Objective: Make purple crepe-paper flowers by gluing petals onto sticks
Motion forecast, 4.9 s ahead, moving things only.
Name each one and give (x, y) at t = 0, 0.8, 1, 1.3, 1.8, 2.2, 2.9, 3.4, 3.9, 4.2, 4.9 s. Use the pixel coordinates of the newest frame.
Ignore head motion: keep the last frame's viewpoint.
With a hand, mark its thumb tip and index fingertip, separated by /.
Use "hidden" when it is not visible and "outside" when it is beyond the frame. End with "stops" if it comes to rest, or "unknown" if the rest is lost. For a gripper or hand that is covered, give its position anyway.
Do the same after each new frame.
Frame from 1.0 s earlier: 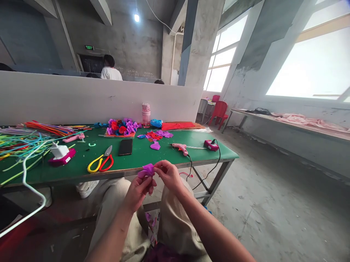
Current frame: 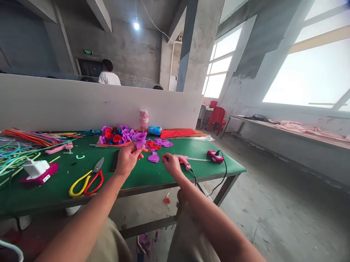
purple crepe-paper flower on a stick: (140, 139) (138, 148) (138, 150) (140, 153) (137, 152) (139, 152) (137, 150) (145, 153) (148, 155) stops
purple crepe-paper petal: (154, 157) (153, 152) (151, 156) (151, 163) (150, 162) (149, 162) (144, 163) (151, 168) (152, 170) (150, 172) (150, 173)
pink hot glue gun with orange trigger: (184, 161) (184, 161) (184, 161) (184, 161) (184, 161) (184, 161) (184, 161) (184, 161) (183, 156) (176, 160) (164, 169)
right hand: (163, 160)/(160, 161) (156, 151)/(156, 153) (154, 155)/(155, 159) (153, 162)/(153, 163) (153, 162)/(153, 162) (153, 161)/(152, 161) (157, 151)/(157, 149) (161, 163)/(163, 165) (183, 159)/(182, 159) (178, 157)/(174, 163) (165, 170)/(164, 175)

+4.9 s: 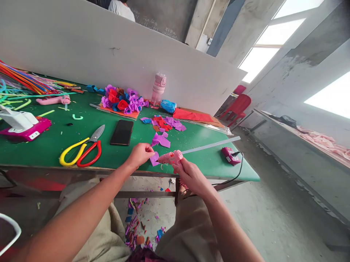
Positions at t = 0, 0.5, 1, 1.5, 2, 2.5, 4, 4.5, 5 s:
right hand: (175, 164)/(172, 167) (173, 165)/(171, 167) (173, 164)/(172, 167) (175, 163)/(177, 169) stops

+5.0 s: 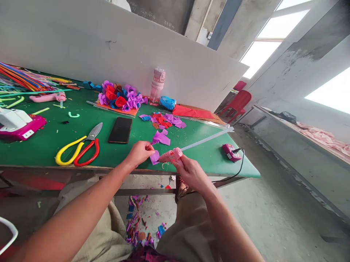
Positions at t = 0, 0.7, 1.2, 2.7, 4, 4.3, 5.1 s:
purple crepe-paper flower on a stick: (157, 138) (157, 138) (148, 129) (151, 128) (164, 135) (168, 136) (171, 136)
purple crepe-paper petal: (155, 157) (156, 157) (153, 150) (169, 136) (173, 137) (175, 136) (177, 137)
pink hot glue gun with orange trigger: (173, 156) (174, 155) (196, 148) (193, 150) stops
left hand: (155, 152)/(153, 154) (155, 152)/(152, 154) (153, 145)/(148, 144) (155, 139)/(153, 140) (167, 148)/(164, 149) (170, 149)/(166, 150) (171, 150)/(168, 152)
right hand: (175, 161)/(180, 169) (176, 161)/(178, 166) (197, 147)/(194, 154) (171, 138)/(167, 141) (175, 140)/(169, 146) (176, 140)/(170, 146) (178, 140)/(173, 144)

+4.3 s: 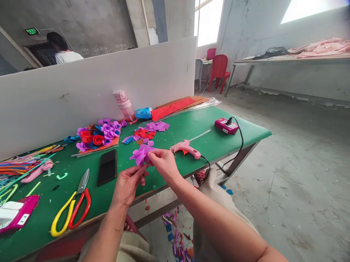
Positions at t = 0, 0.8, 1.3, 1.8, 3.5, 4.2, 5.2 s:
purple crepe-paper flower on a stick: (141, 155) (142, 154) (139, 156) (137, 159) (129, 161) (135, 157) (137, 156)
left hand: (147, 168)/(148, 169) (149, 169)/(150, 169) (146, 168)/(149, 171) (141, 169)/(147, 170) (132, 171)/(133, 168) (135, 168)/(133, 168) (136, 168)/(134, 167)
right hand: (150, 155)/(147, 163) (149, 156)/(147, 162) (146, 163)/(140, 161) (140, 163)/(137, 160) (128, 173)/(128, 170) (138, 161)/(142, 163) (139, 160)/(142, 163)

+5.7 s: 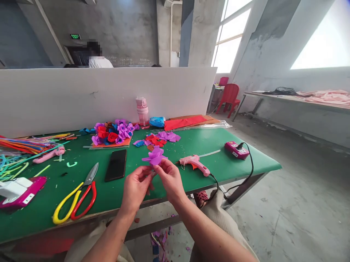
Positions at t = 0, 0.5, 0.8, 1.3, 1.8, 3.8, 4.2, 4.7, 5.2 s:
purple crepe-paper flower on a stick: (155, 156) (152, 165) (143, 166) (138, 169) (140, 170) (148, 163) stops
left hand: (157, 173)/(154, 169) (126, 173)/(129, 171) (139, 178)/(136, 177) (133, 176)/(134, 178) (134, 177)/(135, 178) (141, 172)/(142, 170) (138, 173)/(140, 164) (136, 171)/(138, 158) (144, 169)/(144, 163)
right hand: (154, 165)/(153, 163) (156, 173)/(156, 176) (149, 172)/(150, 174) (144, 174)/(144, 176) (145, 175)/(146, 176) (150, 171)/(149, 171) (149, 174)/(150, 172) (149, 172)/(150, 172) (151, 169)/(153, 170)

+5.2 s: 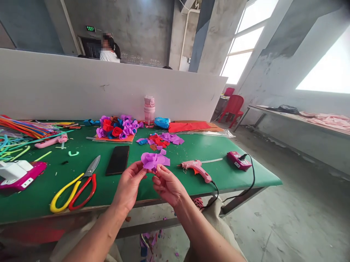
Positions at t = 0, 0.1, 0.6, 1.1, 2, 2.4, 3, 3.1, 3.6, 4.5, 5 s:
purple crepe-paper flower on a stick: (151, 161) (152, 160) (150, 161) (151, 159) (144, 165) (131, 168) (125, 176) (123, 177) (125, 178) (130, 178) (131, 178)
pink hot glue gun with orange trigger: (196, 168) (196, 168) (196, 168) (196, 168) (197, 167) (190, 160) (168, 174) (165, 178) (161, 181) stops
left hand: (149, 167)/(149, 161) (150, 167)/(151, 161) (153, 168)/(153, 162) (155, 169)/(154, 166) (147, 174)/(145, 170) (136, 180)/(136, 175) (131, 185)/(130, 180) (130, 186)/(129, 181) (131, 185)/(129, 181) (135, 187)/(133, 180) (136, 187)/(135, 180)
right hand: (157, 167)/(158, 169) (158, 167)/(159, 169) (158, 166)/(158, 169) (157, 168)/(158, 170) (202, 168)/(209, 174) (195, 168)/(196, 169) (175, 192)/(164, 191) (171, 200)/(163, 198) (165, 205)/(161, 207) (166, 203)/(163, 206) (167, 203)/(167, 208)

